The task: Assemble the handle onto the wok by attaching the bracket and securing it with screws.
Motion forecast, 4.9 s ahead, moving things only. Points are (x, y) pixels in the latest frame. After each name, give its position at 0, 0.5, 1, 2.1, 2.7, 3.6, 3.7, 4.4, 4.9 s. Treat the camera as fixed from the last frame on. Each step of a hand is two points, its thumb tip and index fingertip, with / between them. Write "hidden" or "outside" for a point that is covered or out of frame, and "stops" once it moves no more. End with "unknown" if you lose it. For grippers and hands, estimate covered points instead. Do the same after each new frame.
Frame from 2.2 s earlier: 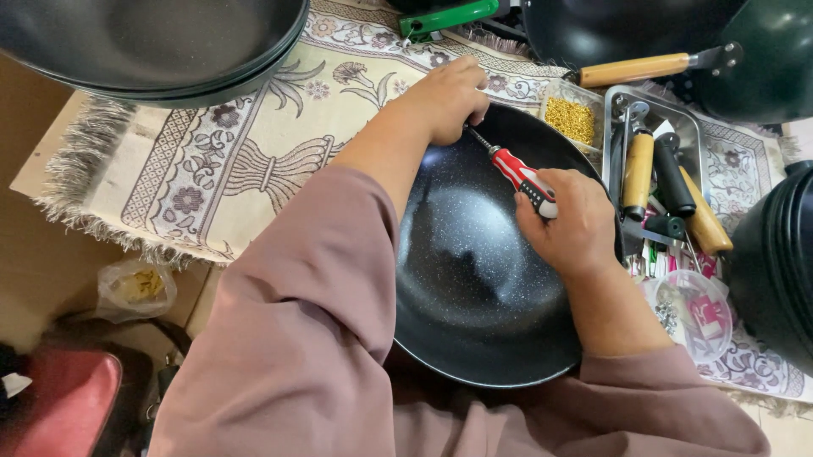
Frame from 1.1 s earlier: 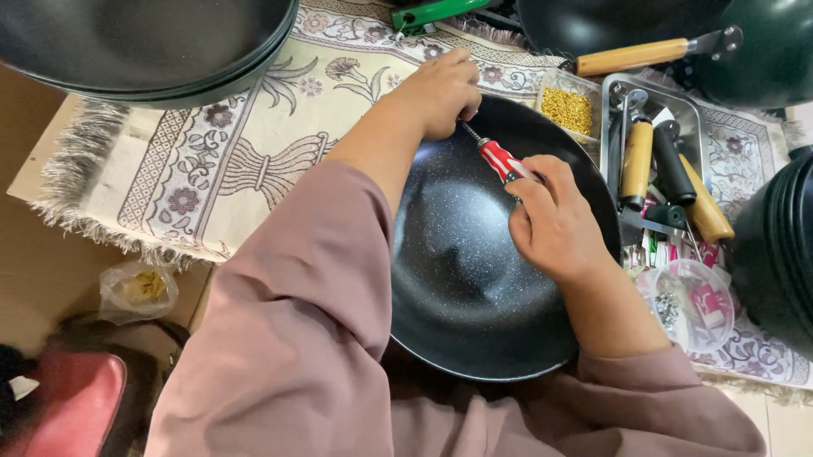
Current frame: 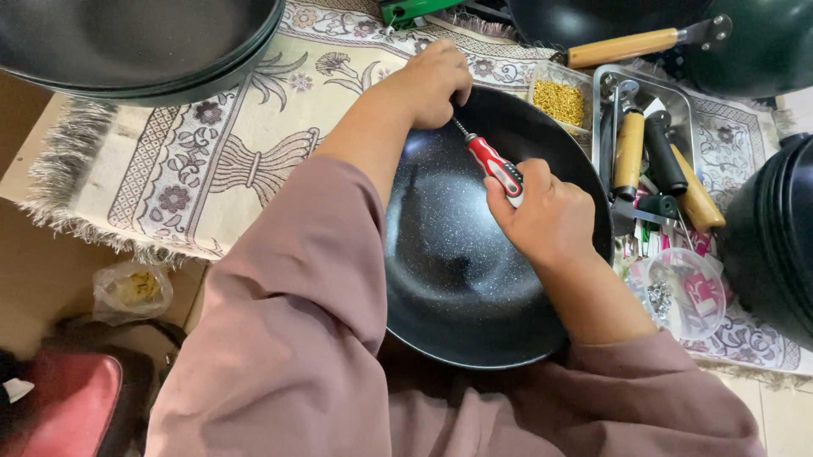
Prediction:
black speckled wok: (475, 228) (483, 220) (485, 224) (486, 224) (485, 223) (485, 223) (485, 223) (485, 234) (484, 214)
flag-patterned screwdriver: (490, 163) (515, 167) (536, 153) (504, 147) (499, 147) (507, 152) (512, 149) (713, 168) (639, 162)
left hand: (442, 103)/(461, 106) (430, 97)/(445, 93) (425, 100)/(450, 96) (412, 106)/(450, 104) (407, 104)/(452, 94) (406, 107)/(450, 96) (408, 108)/(451, 99) (452, 193)/(480, 170) (495, 381)/(529, 336)
right hand: (495, 180)/(526, 175) (497, 179)/(512, 165) (526, 164)/(538, 141) (504, 170)/(516, 142) (509, 180)/(495, 169) (506, 168)/(529, 154) (515, 162)/(536, 151) (694, 184)/(716, 164) (608, 199)/(621, 184)

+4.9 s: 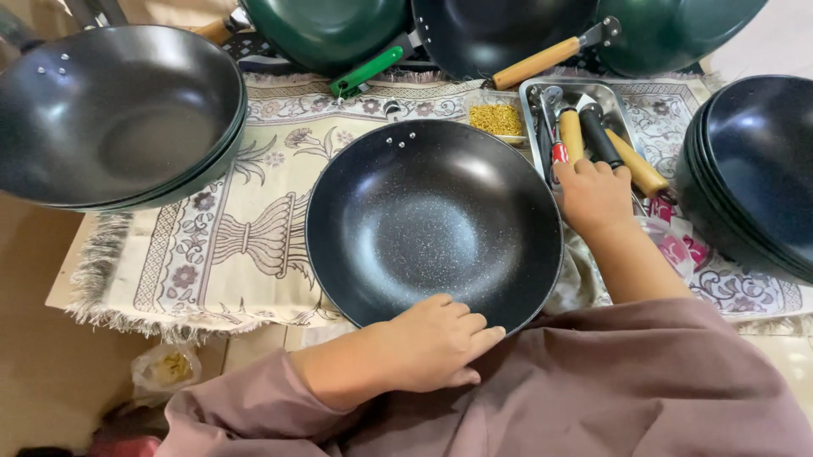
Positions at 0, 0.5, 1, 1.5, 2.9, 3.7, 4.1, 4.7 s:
black speckled wok: (434, 230) (398, 232) (345, 230) (337, 214) (305, 216) stops
flag-patterned screwdriver: (559, 152) (543, 170) stops
dark green end cap: (597, 186) (597, 186) (597, 186) (597, 186) (584, 208) (616, 203) (608, 204) (544, 258)
left hand: (475, 381)/(497, 331) (361, 354)/(370, 338) (366, 370)/(370, 335) (285, 332)/(306, 313) (541, 292)/(560, 263) (544, 286)/(553, 240) (543, 287)/(549, 245) (548, 277)/(550, 242)
right hand: (556, 191)/(564, 175) (541, 253)/(515, 240) (434, 295)/(443, 282) (482, 237)/(477, 229) (590, 215)/(588, 197) (631, 215)/(627, 185) (623, 219)/(620, 187) (556, 267)/(550, 242)

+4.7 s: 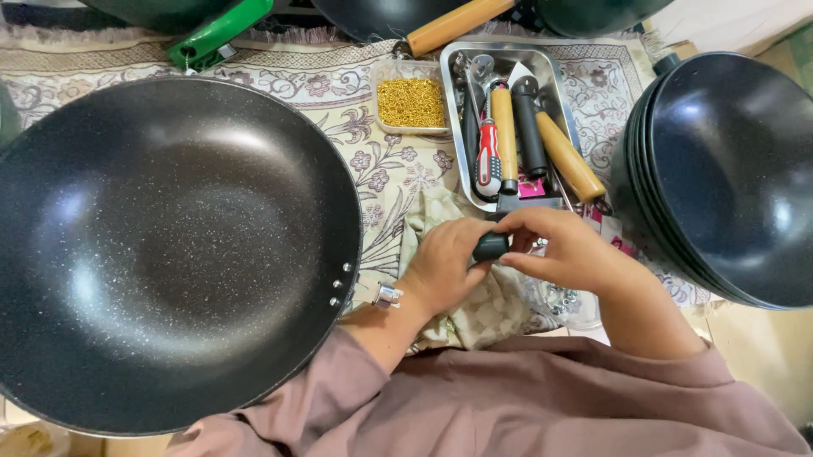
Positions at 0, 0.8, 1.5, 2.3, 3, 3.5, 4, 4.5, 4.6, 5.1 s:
black speckled wok: (169, 255) (169, 255) (169, 255) (154, 256) (158, 242) (164, 236) stops
black handle grip: (528, 132) (528, 132) (512, 114) (521, 286) (473, 322) (462, 308) (456, 296) (447, 305) (448, 307) (436, 331)
dark green end cap: (490, 246) (487, 248) (456, 268) stops
left hand: (494, 262)/(496, 226) (489, 265)/(489, 233) (492, 304)/(498, 280) (375, 277)/(382, 284) (379, 262)/(387, 261) (390, 260)/(391, 268) (389, 261)/(390, 277) (389, 264)/(392, 274) (389, 263)/(391, 273) (386, 265)/(396, 261)
right hand: (503, 257)/(497, 229) (540, 157)/(553, 139) (514, 149)/(545, 123) (571, 260)/(594, 239) (510, 313)/(531, 295) (507, 303)/(522, 284) (524, 293)/(526, 271) (517, 304)/(522, 281) (518, 306)/(525, 284) (512, 310)/(525, 283)

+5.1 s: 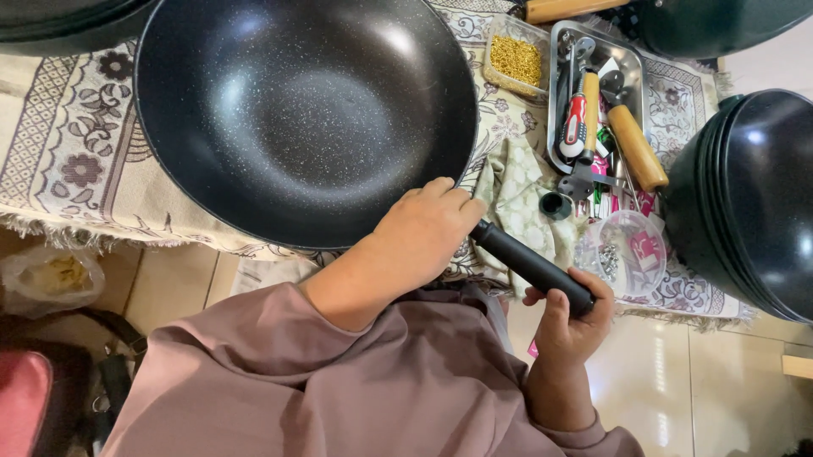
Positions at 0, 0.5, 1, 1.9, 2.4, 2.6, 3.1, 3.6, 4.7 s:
black speckled wok: (306, 108) (298, 108) (277, 115) (255, 152) (270, 147) (281, 144) (300, 137) (309, 133) (320, 124)
flag-patterned screwdriver: (574, 121) (574, 121) (574, 121) (566, 149) (615, 146) (633, 144) (608, 153) (634, 149) (634, 149)
black handle grip: (533, 268) (523, 256) (522, 237) (532, 260) (538, 257) (540, 253) (547, 247) (554, 247) (555, 241)
wooden handle with metal bracket: (591, 110) (591, 110) (591, 110) (591, 110) (591, 110) (591, 110) (591, 110) (603, 135) (602, 132)
left hand: (463, 214)/(472, 213) (460, 236)/(480, 206) (539, 244)/(553, 243) (547, 277)/(558, 271) (551, 275)/(560, 268) (551, 271)/(561, 266) (552, 267)/(560, 263) stops
right hand: (560, 292)/(576, 271) (543, 283)/(560, 253) (530, 267)/(555, 238) (555, 200)/(538, 182) (621, 185)/(621, 158) (624, 183)/(626, 166) (606, 205)/(581, 186) (584, 198)/(556, 183) (551, 169)/(550, 176)

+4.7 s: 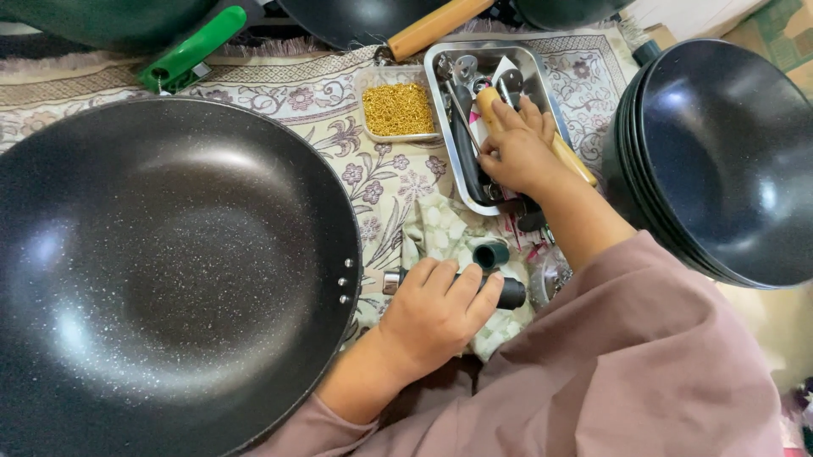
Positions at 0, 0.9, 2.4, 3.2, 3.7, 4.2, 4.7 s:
black speckled wok: (160, 277) (213, 285) (215, 284) (215, 284) (215, 284) (178, 257) (186, 223)
black handle grip: (462, 287) (500, 287) (541, 290) (541, 290) (541, 290) (512, 254) (500, 276)
dark green end cap: (490, 254) (490, 254) hidden (492, 325) (510, 339) (582, 308) (591, 311)
long metal eye bolt: (466, 127) (642, 249) (655, 368) (641, 411) (541, 401) (617, 332) (611, 323)
wooden handle with metal bracket: (498, 127) (526, 106) stops
left hand: (485, 287)/(495, 279) (495, 291)/(504, 266) (480, 279)/(495, 249) (489, 334)/(495, 307) (510, 355)/(496, 280) (501, 250)/(518, 211) (455, 248)/(478, 242)
right hand: (480, 160)/(482, 166) (624, 259)/(620, 245) (620, 351)/(605, 331) (608, 359)/(594, 353) (502, 361)/(521, 309) (569, 323)/(597, 289) (585, 333)/(601, 296)

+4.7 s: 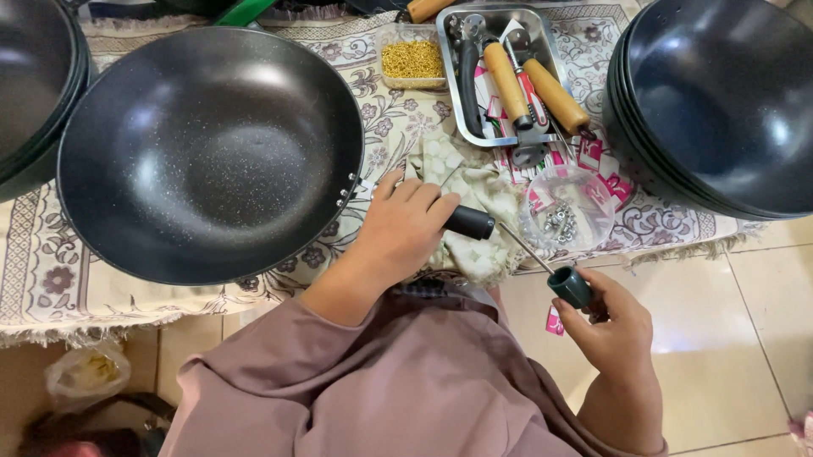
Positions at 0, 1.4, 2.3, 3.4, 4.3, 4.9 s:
black speckled wok: (211, 155) (163, 162) (177, 162) stops
black handle grip: (442, 212) (383, 240) (387, 239) stops
dark green end cap: (570, 287) (484, 264) (481, 266) (485, 267) (483, 280) (488, 281)
long metal eye bolt: (540, 260) (509, 275) (522, 281) (519, 284) (511, 285) (511, 286)
left hand: (432, 210)/(450, 204) (470, 263)/(476, 251) (477, 263)/(476, 248) (499, 275)/(502, 264) (498, 291)/(495, 260) (503, 298)/(499, 259)
right hand: (562, 306)/(580, 272) (477, 278)/(486, 233) (521, 295)/(533, 288) (527, 267)/(526, 277) (520, 282)/(523, 276) (503, 296)/(507, 291)

